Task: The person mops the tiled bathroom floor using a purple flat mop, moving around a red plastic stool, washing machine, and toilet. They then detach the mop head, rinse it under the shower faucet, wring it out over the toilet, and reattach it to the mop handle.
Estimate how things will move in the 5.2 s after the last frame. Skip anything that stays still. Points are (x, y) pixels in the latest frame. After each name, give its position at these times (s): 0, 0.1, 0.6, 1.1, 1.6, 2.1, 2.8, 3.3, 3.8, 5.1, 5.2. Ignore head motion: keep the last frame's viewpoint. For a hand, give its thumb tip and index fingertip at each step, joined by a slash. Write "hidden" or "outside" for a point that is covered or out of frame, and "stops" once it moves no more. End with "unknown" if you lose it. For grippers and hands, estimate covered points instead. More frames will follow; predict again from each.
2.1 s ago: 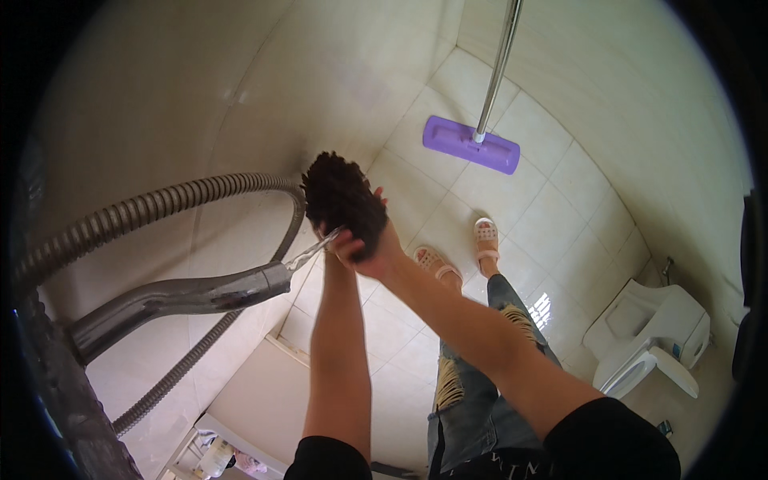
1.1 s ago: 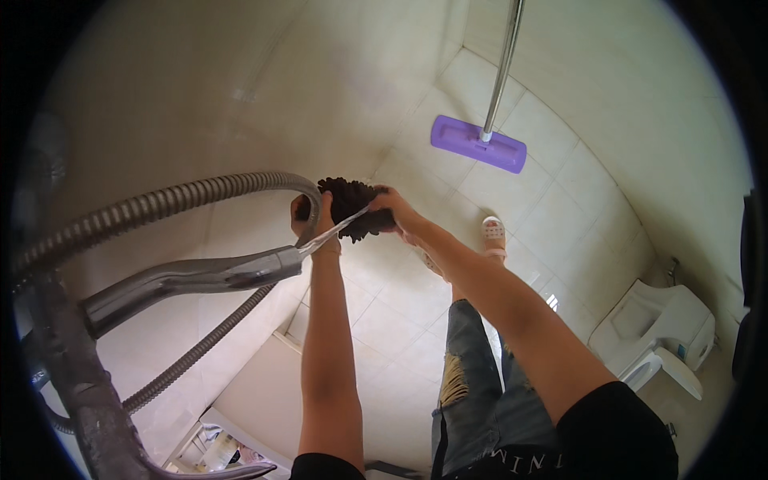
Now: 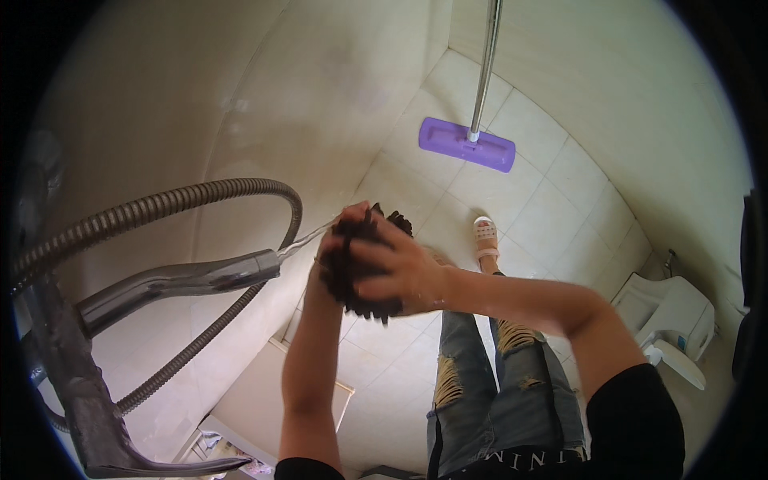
dark maroon shaggy mop pad: (360, 264) (382, 267) (433, 234) (385, 238) (316, 248) (451, 249) (615, 353) (640, 456) (621, 369) (630, 471) (624, 458)
chrome faucet lever: (168, 466) (168, 466) (168, 466) (168, 466) (168, 466) (165, 435) outside stops
left hand: (341, 223)/(364, 208) (398, 218)/(405, 215) (454, 205)/(440, 201) (324, 218)/(351, 220) (239, 453)/(221, 418) (293, 364)/(254, 361) (565, 367)/(608, 303) (656, 425)/(660, 424) (618, 383)/(615, 361) (646, 461)/(647, 454) (644, 445)/(644, 439)
right hand: (372, 296)/(363, 287) (384, 321)/(378, 319) (402, 276)/(397, 270) (400, 249)/(412, 222) (314, 227)/(326, 199) (463, 248)/(484, 204) (643, 372)/(642, 347) outside (566, 395)/(572, 382) outside/(624, 468) (622, 461)/(625, 451)

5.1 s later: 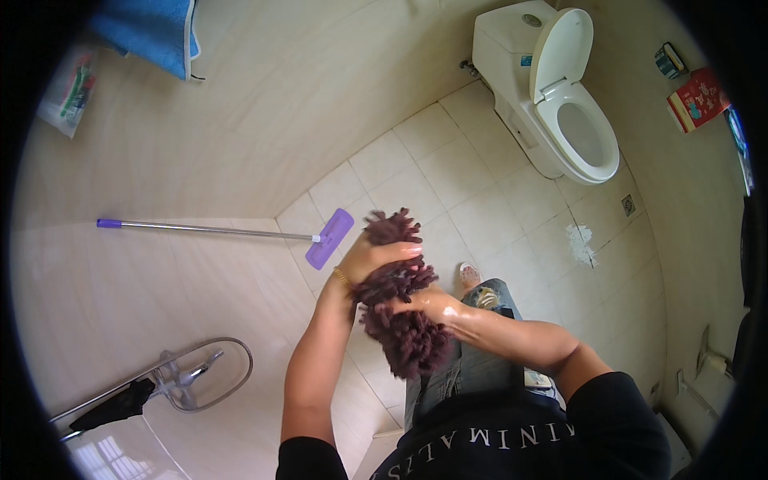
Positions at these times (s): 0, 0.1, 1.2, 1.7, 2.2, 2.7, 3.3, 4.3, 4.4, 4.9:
dark maroon shaggy mop pad: (401, 288) (408, 283) (421, 281) (442, 215) (435, 279) (336, 306) (312, 256) (355, 319) (421, 371) (588, 452)
purple flat mop with metal handle: (234, 232) (234, 232) (234, 232) (234, 232) (234, 232) (234, 232) (214, 239) (306, 200) (299, 192) (428, 196)
left hand: (416, 253)/(414, 249) (428, 243)/(423, 241) (415, 213)/(400, 229) (419, 202)/(398, 176) (412, 232)/(426, 242) (414, 238)/(405, 254) (206, 236)/(206, 255) (313, 193)/(309, 214) (313, 183)/(308, 207) (449, 174)/(424, 218)
right hand: (386, 309)/(377, 299) (392, 293)/(386, 286) (381, 293)/(378, 261) (441, 206)/(434, 205) (427, 298)/(417, 272) (371, 315)/(362, 324) (341, 269)/(338, 229) (395, 349)/(413, 301) (427, 374)/(449, 335) (574, 434)/(605, 417)

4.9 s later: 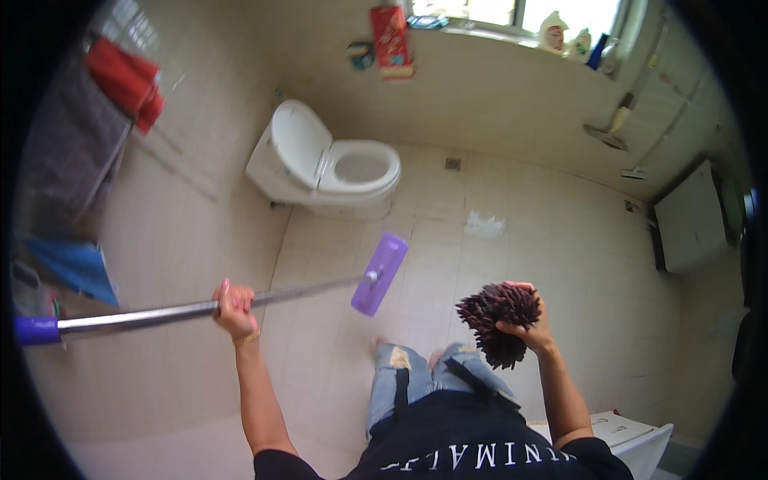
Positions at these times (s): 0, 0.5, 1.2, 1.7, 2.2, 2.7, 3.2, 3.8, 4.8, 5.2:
dark maroon shaggy mop pad: (498, 319) (580, 191) (577, 68) (509, 19) (497, 38) (504, 42) (508, 39) (518, 42) stops
purple flat mop with metal handle: (246, 302) (284, 265) (364, 184) (391, 151) (411, 122) (464, 128) (494, 144) (532, 122) (684, 122) (679, 95)
left hand: (220, 283)/(228, 307) (288, 213)/(290, 236) (398, 123)/(401, 135) (421, 87)/(427, 94) (437, 65)/(443, 70) (490, 67)/(500, 75) (519, 80)/(532, 88) (566, 94)/(567, 101) (658, 139)/(651, 124) (670, 118)/(667, 115)
right hand: (500, 326)/(512, 288) (590, 185)/(603, 179) (586, 52)/(582, 51) (519, 5)/(530, 5) (508, 54)/(505, 40) (519, 57)/(518, 55) (525, 59)/(522, 58) (581, 75)/(577, 64) (685, 104)/(685, 109) (683, 70)/(684, 77)

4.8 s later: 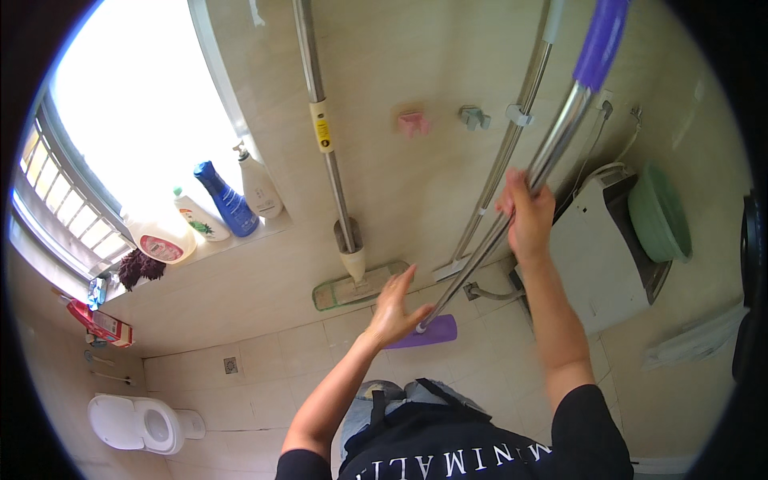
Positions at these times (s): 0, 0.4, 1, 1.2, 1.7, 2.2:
purple flat mop with metal handle: (516, 210) (503, 97) (483, 97) (475, 99) (468, 115) (470, 116)
left hand: (427, 307)/(409, 268) (484, 181)/(478, 173) (477, 155)/(470, 151) (469, 155)/(462, 153) (467, 151)/(459, 149) (470, 149)/(461, 144)
right hand: (508, 168)/(512, 185) (493, 25)/(503, 44) (475, 13)/(485, 31) (469, 18)/(475, 31) (469, 51)/(481, 50) (475, 99)/(483, 89)

